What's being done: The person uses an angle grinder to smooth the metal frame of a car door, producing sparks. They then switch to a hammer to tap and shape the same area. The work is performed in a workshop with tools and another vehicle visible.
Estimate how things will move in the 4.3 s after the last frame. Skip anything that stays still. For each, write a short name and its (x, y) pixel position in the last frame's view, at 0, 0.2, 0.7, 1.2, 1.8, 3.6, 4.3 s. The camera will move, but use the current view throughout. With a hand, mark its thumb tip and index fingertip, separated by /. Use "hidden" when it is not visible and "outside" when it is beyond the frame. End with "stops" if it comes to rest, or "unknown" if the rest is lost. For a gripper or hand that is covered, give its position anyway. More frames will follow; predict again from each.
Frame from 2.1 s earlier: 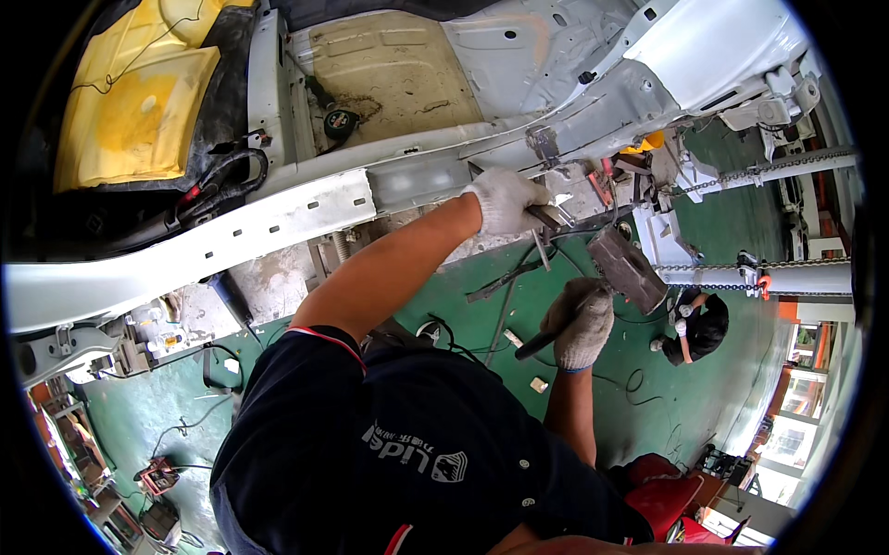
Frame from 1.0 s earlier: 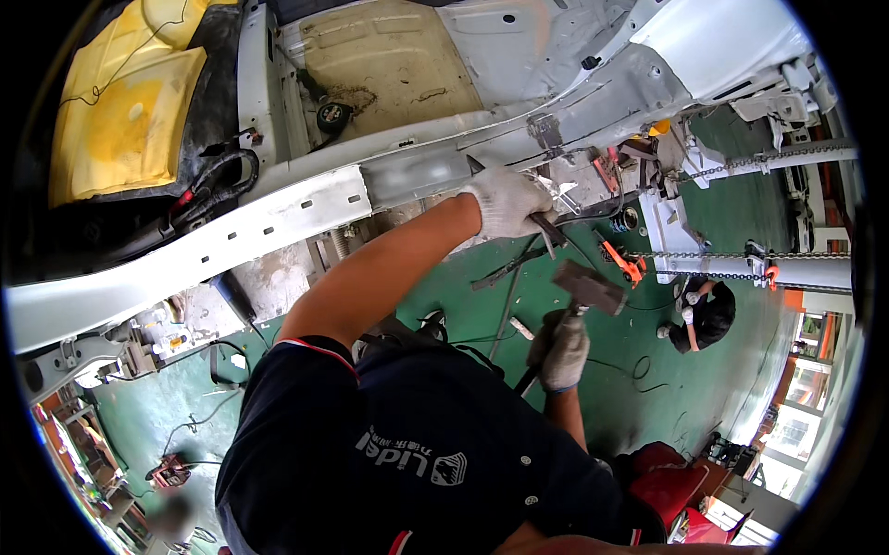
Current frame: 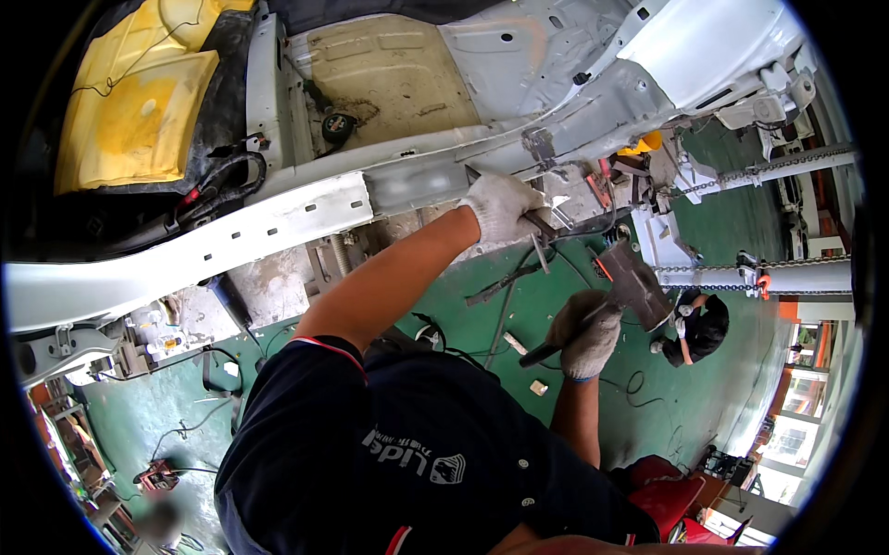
short-handled sledgehammer: (614, 298) (630, 290) (754, 398) (647, 313) (587, 275) (625, 287) (621, 301)
steel chisel: (531, 218) (527, 199) (527, 201) (532, 205) (529, 211) (526, 203) (531, 216)
left hand: (535, 219)/(527, 213) (539, 205)/(535, 196) (537, 209)/(534, 199) (545, 212)/(538, 204) (535, 221)/(533, 208) (531, 215)/(529, 199) (538, 225)/(532, 213)
right hand: (613, 310)/(576, 302) (627, 301)/(585, 282) (765, 396)/(742, 376) (646, 317)/(609, 316) (590, 286)/(552, 288) (643, 302)/(596, 293) (624, 308)/(581, 313)

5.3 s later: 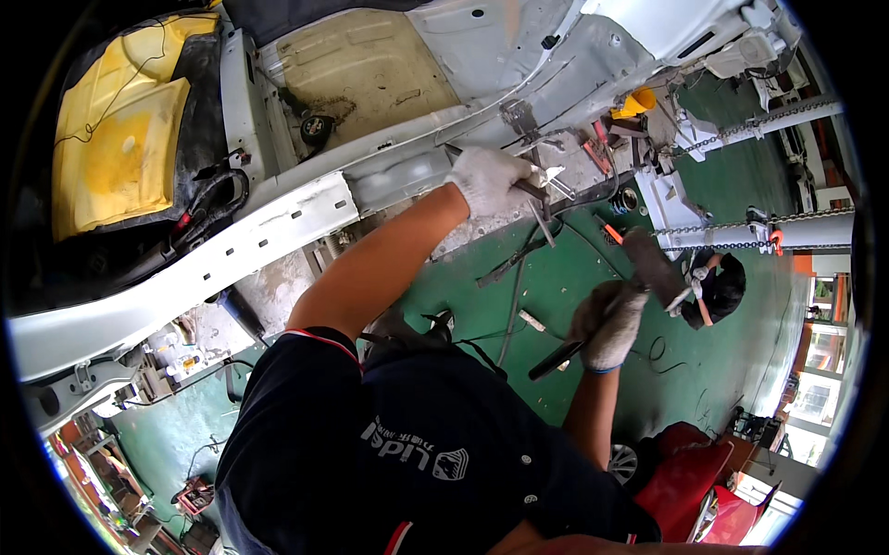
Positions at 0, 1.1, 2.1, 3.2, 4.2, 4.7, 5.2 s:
short-handled sledgehammer: (638, 284) (669, 296) hidden (592, 255) (604, 280) (717, 416) (715, 337)
steel chisel: (521, 185) (527, 204) (559, 203) (547, 172) (552, 184) (569, 165) (571, 172)
left hand: (534, 193)/(521, 183) (543, 205)/(522, 203) (586, 207)/(566, 195) (568, 167)/(545, 171) (574, 168)/(554, 170) (590, 155)/(569, 156) (595, 162)/(573, 163)
right hand: (647, 290)/(600, 293) (665, 296)/(626, 293) (482, 407)/(487, 409) (579, 261)/(564, 272) (571, 279)/(564, 288) (692, 356)/(659, 337) (702, 327)/(675, 311)

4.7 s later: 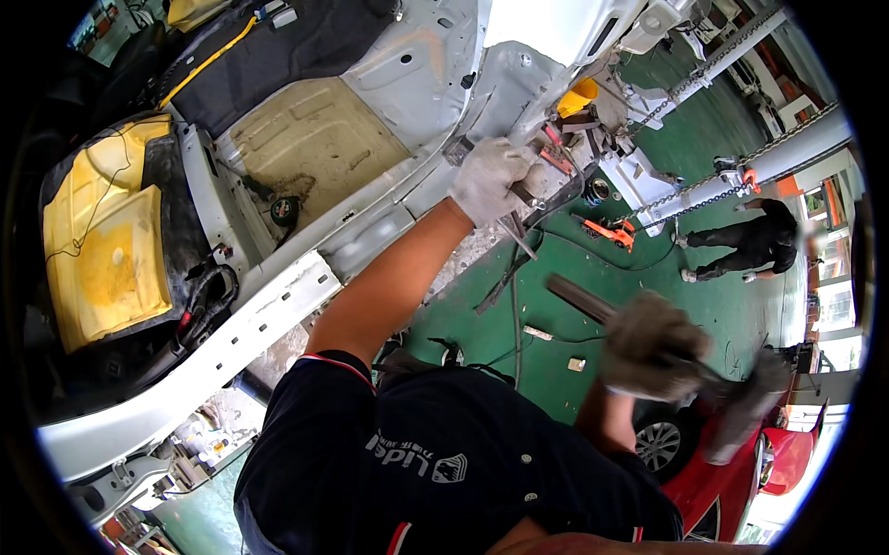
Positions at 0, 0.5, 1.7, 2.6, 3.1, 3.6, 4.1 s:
short-handled sledgehammer: (708, 384) (692, 309) (668, 309) (746, 370) (710, 319) (691, 317) (717, 375)
right hand: (667, 337)/(632, 329) (676, 305)/(647, 297) (667, 335)/(610, 294) (735, 381)/(702, 334) (709, 353)/(665, 294) (687, 352)/(637, 290) (706, 387)/(665, 318)

